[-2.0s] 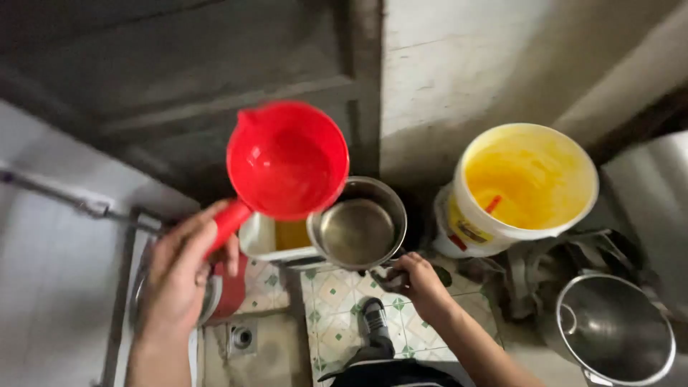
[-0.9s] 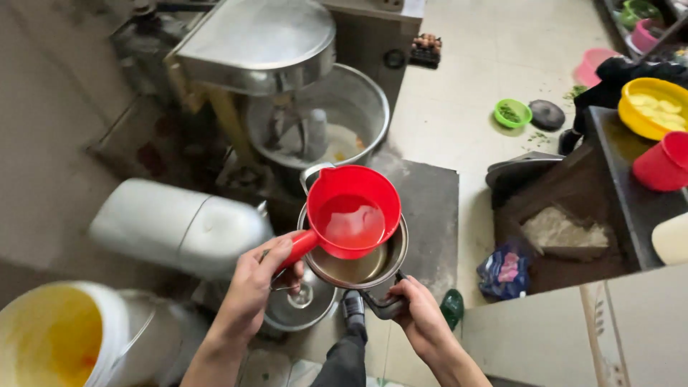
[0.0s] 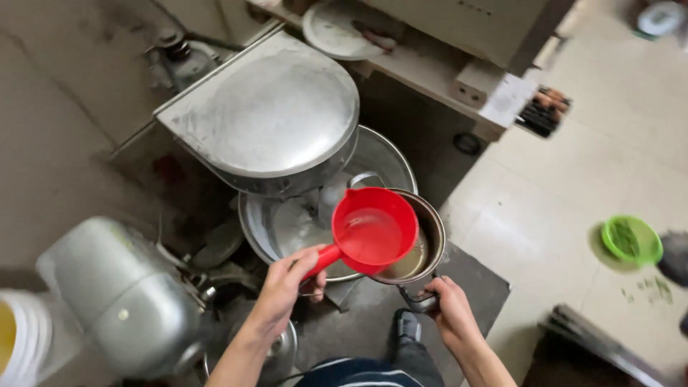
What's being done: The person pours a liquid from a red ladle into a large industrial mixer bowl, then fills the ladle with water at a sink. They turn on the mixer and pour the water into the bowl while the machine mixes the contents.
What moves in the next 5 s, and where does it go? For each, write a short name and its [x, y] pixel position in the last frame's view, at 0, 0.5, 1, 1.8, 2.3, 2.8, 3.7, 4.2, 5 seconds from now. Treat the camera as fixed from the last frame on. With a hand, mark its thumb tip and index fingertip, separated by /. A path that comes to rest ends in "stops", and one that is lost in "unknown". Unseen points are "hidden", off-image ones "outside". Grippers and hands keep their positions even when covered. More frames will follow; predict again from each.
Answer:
red plastic ladle with red handle: [373, 229] [350, 215] [313, 217] [313, 212] [321, 213] [333, 220] outside outside outside
two-handled steel pot: [406, 243] [433, 197] [419, 197] [416, 197] [416, 201] [422, 201] outside outside outside
left hand: [317, 253]/[330, 247] [329, 244]/[324, 242] [307, 239]/[293, 240] [309, 237]/[295, 234] [317, 239]/[303, 234] [305, 255]/[314, 259] outside outside outside
right hand: [427, 288]/[434, 290] [468, 229]/[468, 226] [456, 227]/[456, 226] [452, 228]/[451, 227] [452, 230]/[451, 230] [458, 233]/[457, 231] outside outside outside

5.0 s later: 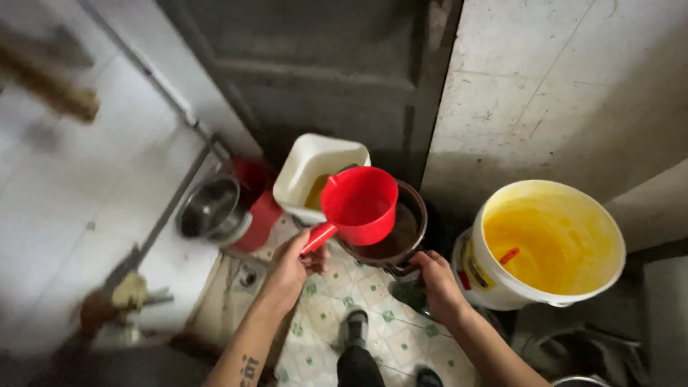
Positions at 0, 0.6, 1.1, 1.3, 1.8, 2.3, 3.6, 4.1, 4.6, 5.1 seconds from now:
red plastic ladle with red handle: [359, 204] [332, 184] [347, 194] [347, 194] hidden hidden hidden hidden hidden hidden
two-handled steel pot: [393, 229] [432, 250] [479, 340] [518, 372] outside outside outside outside outside hidden
left hand: [307, 232]/[326, 229] [321, 196]/[322, 194] [347, 204]/[347, 195] [387, 264]/[405, 249] outside outside outside outside outside unknown
right hand: [412, 260]/[409, 260] [438, 302]/[438, 300] outside outside outside outside unknown

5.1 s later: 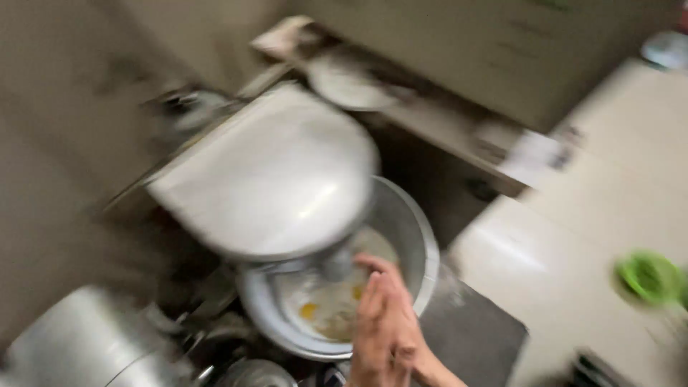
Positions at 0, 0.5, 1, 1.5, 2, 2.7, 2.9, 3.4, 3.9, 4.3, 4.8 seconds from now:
left hand: [407, 351]/[392, 294] outside outside outside outside outside outside outside outside outside outside
right hand: [377, 288]/[361, 262] outside outside outside unknown

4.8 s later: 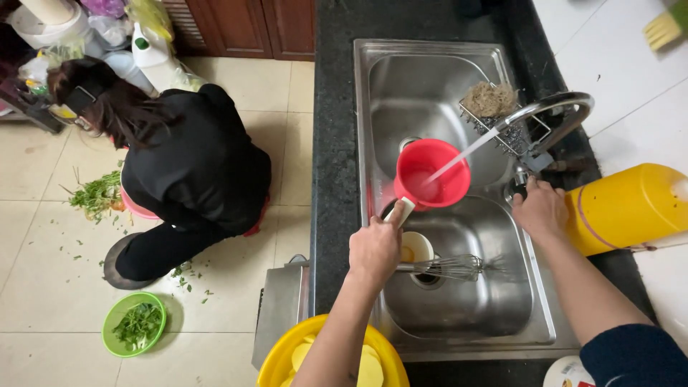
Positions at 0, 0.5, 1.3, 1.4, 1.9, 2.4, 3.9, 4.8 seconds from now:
right hand: [517, 193]/[533, 178] [508, 194]/[531, 177] stops

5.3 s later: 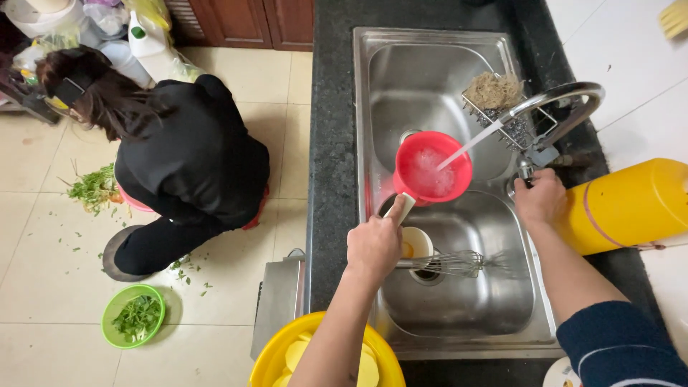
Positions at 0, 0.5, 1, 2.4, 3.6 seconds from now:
left hand: [398, 230]/[403, 197] [394, 229]/[400, 196] [395, 229]/[402, 196] [393, 228]/[401, 195] [412, 256]/[409, 219]
right hand: [518, 181]/[534, 177] [517, 179]/[536, 176] [518, 178]/[535, 177] [527, 174]/[521, 177] [408, 197]/[401, 206]

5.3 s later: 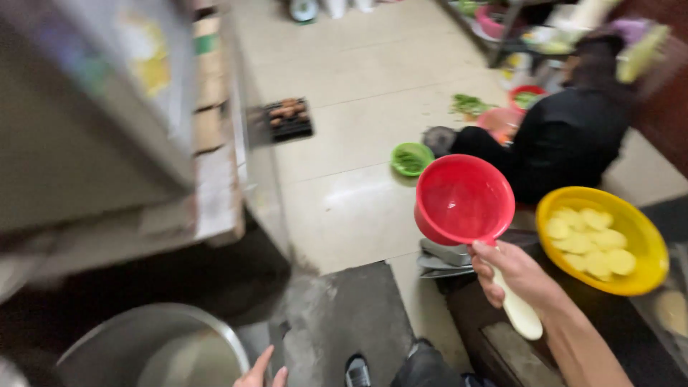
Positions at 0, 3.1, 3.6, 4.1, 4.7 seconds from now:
red ladle with white handle: [464, 201] hidden hidden outside outside

